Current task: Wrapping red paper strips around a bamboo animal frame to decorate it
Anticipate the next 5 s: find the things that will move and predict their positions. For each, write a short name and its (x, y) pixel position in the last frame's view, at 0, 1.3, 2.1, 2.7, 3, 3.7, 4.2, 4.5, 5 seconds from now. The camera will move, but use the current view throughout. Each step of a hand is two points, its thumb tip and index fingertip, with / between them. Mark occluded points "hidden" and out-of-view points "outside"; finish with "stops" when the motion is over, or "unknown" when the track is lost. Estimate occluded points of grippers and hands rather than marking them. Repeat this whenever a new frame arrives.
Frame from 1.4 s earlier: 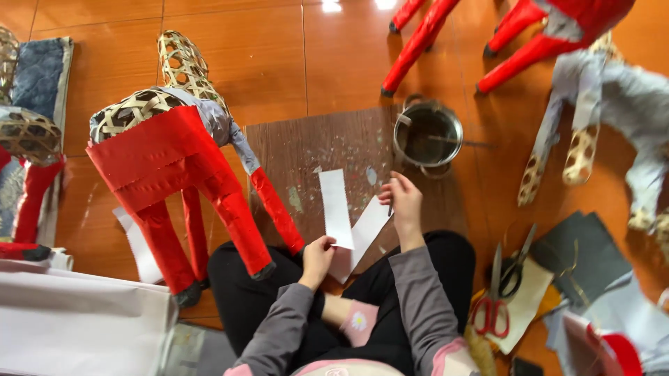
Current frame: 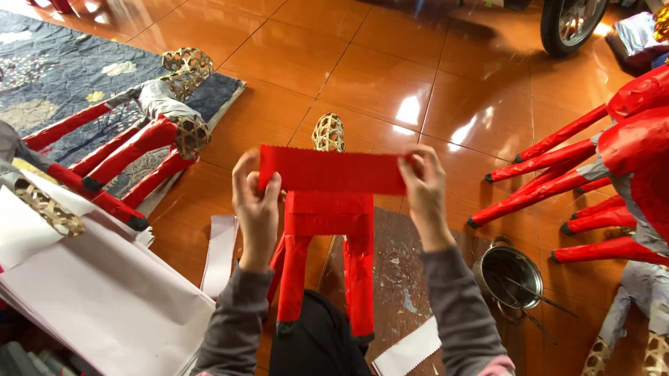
bamboo animal frame with red legs and grey paper body: (329, 204) (334, 195) (334, 195) (338, 189) (343, 191) (395, 170) (426, 188) (427, 193) (419, 197)
red paper strip with white back: (332, 170) (335, 181) (332, 184) (334, 182) (335, 181) (349, 240) hidden hidden hidden
left hand: (273, 172)/(253, 151) (288, 187)/(295, 167) (287, 187)/(299, 190) (290, 188)/(294, 181) (291, 193)/(293, 182) (356, 259)/(351, 239) (397, 250)/(393, 234) (363, 252)/(358, 238) (372, 256)/(366, 246)
right hand: (403, 158)/(404, 146) (380, 187)/(376, 174) (386, 197)/(393, 174) (375, 197)/(373, 171) (384, 214)/(383, 191) (388, 272)/(394, 255) (399, 276)/(406, 270) (398, 278)/(407, 267) (396, 273)/(397, 259)

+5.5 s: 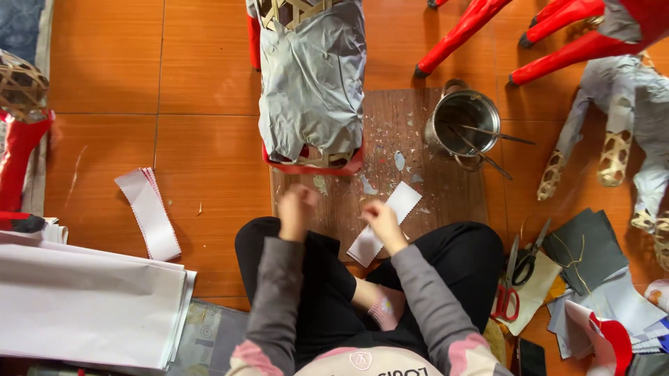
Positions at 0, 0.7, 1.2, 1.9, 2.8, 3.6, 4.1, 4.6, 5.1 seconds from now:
red paper strip with white back: (389, 217) (372, 202) (367, 198) (374, 203) (366, 204) (369, 200) (365, 194) (294, 193) (299, 176)
thin glue stick: (481, 154) (451, 160) (427, 162) (384, 210) (378, 186) (439, 168) (451, 161) stops
left hand: (319, 194)/(312, 194) (363, 232)/(350, 214) (354, 213)/(357, 213) (359, 230)/(361, 227) (357, 227)/(355, 224) (352, 238)/(363, 229) (358, 225)/(358, 222) (230, 210)/(227, 209) (217, 146)/(232, 150)
right hand: (359, 214)/(361, 209) (467, 183)/(462, 170) (432, 182)/(422, 178) (394, 234)/(388, 218) (387, 215)/(384, 196) (438, 177)/(433, 174) (439, 182)/(417, 171) (353, 197)/(352, 198) (343, 150)/(333, 150)

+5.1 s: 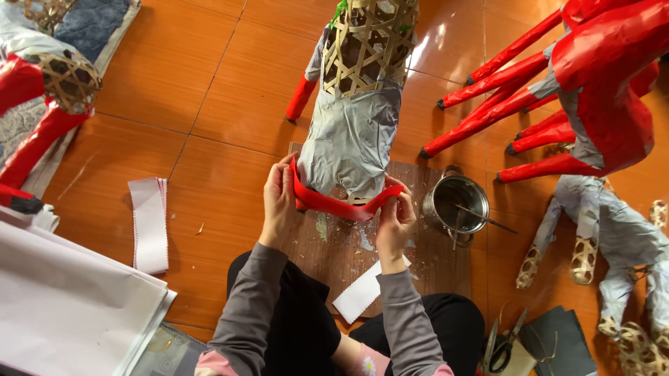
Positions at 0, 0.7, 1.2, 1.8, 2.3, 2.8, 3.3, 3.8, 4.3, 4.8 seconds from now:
red paper strip with white back: (343, 209) (334, 205) (332, 203) (338, 208) (327, 199) (318, 204) (309, 195) (331, 217) stops
left hand: (288, 167)/(297, 173) (298, 161)/(304, 170) (297, 160)/(297, 152) (308, 192)/(306, 161) (316, 229)/(306, 218) (406, 239)/(409, 209) (369, 193)/(402, 189) (317, 207)/(307, 188) (316, 207)/(309, 188) (312, 227)/(308, 211)
right hand: (394, 192)/(384, 192) (397, 186)/(390, 167) (394, 180)/(384, 162) (392, 212)/(393, 176) (370, 245)/(366, 237) (352, 210)/(359, 192) (343, 226)/(350, 209) (349, 219)/(381, 189) (360, 217)/(369, 200) (349, 214)/(351, 209)

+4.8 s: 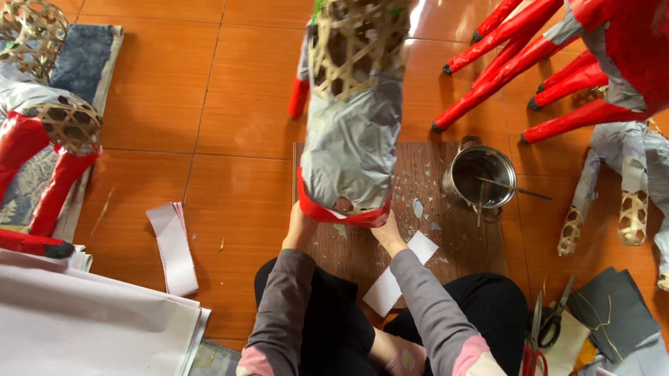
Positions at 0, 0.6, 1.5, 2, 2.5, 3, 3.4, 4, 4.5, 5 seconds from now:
bamboo animal frame with red legs and grey paper body: (350, 125) (354, 128) (366, 121) (360, 123) (361, 121) (359, 120) (358, 120) (347, 126) (355, 128) (348, 126)
red paper strip with white back: (343, 218) (341, 214) (344, 219) (347, 219) (351, 221) (354, 221) (356, 218) (342, 217) (349, 218) (343, 200)
left hand: (323, 231)/(316, 215) (286, 171)/(279, 150) (344, 55)/(318, 42) (349, 62)/(323, 49) (348, 60)/(331, 66) (330, 58)/(319, 75) (329, 60)/(322, 78) (301, 182)/(298, 170) (327, 188)/(307, 172) (329, 211)/(302, 192)
right hand: (360, 210)/(361, 204) (389, 104)/(398, 59) (343, 111)/(361, 71) (342, 109)/(359, 71) (341, 111)/(359, 72) (341, 110)/(359, 71) (341, 108)/(360, 69) (399, 126)/(415, 85) (361, 211)/(363, 193) (358, 206)/(365, 186)

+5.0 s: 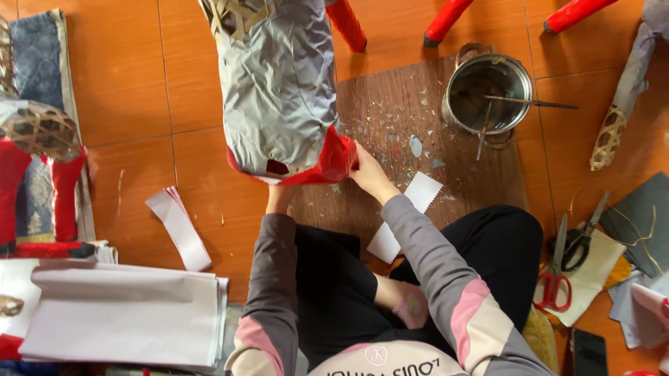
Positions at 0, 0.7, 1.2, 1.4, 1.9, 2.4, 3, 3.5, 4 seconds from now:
bamboo animal frame with red legs and grey paper body: (280, 84) (245, 65) stops
red paper strip with white back: (295, 179) (249, 170) stops
red paper strip with white back: (397, 225) (394, 196) (388, 183) (387, 190) (368, 172) (367, 173) (380, 173) (379, 172) (378, 177)
thin glue stick: (484, 129) (484, 129) (484, 129) (484, 129) (443, 130) (424, 124) (363, 165) (363, 236) (376, 174)
left hand: (311, 175)/(277, 160) (377, 224)/(367, 211) (364, 211)/(357, 198) (362, 211)/(359, 207) (357, 200)/(357, 190) (366, 193)/(364, 196) (377, 197)/(375, 198) (373, 200)/(372, 199) (372, 208)/(376, 203)
right hand: (335, 168)/(342, 142) (398, 217)/(394, 222) (403, 201)/(405, 194) (465, 137)/(463, 126) (445, 149)/(449, 138) (435, 146)/(425, 143) (390, 188)/(383, 175) (393, 272)/(385, 255) (398, 200)/(393, 183)

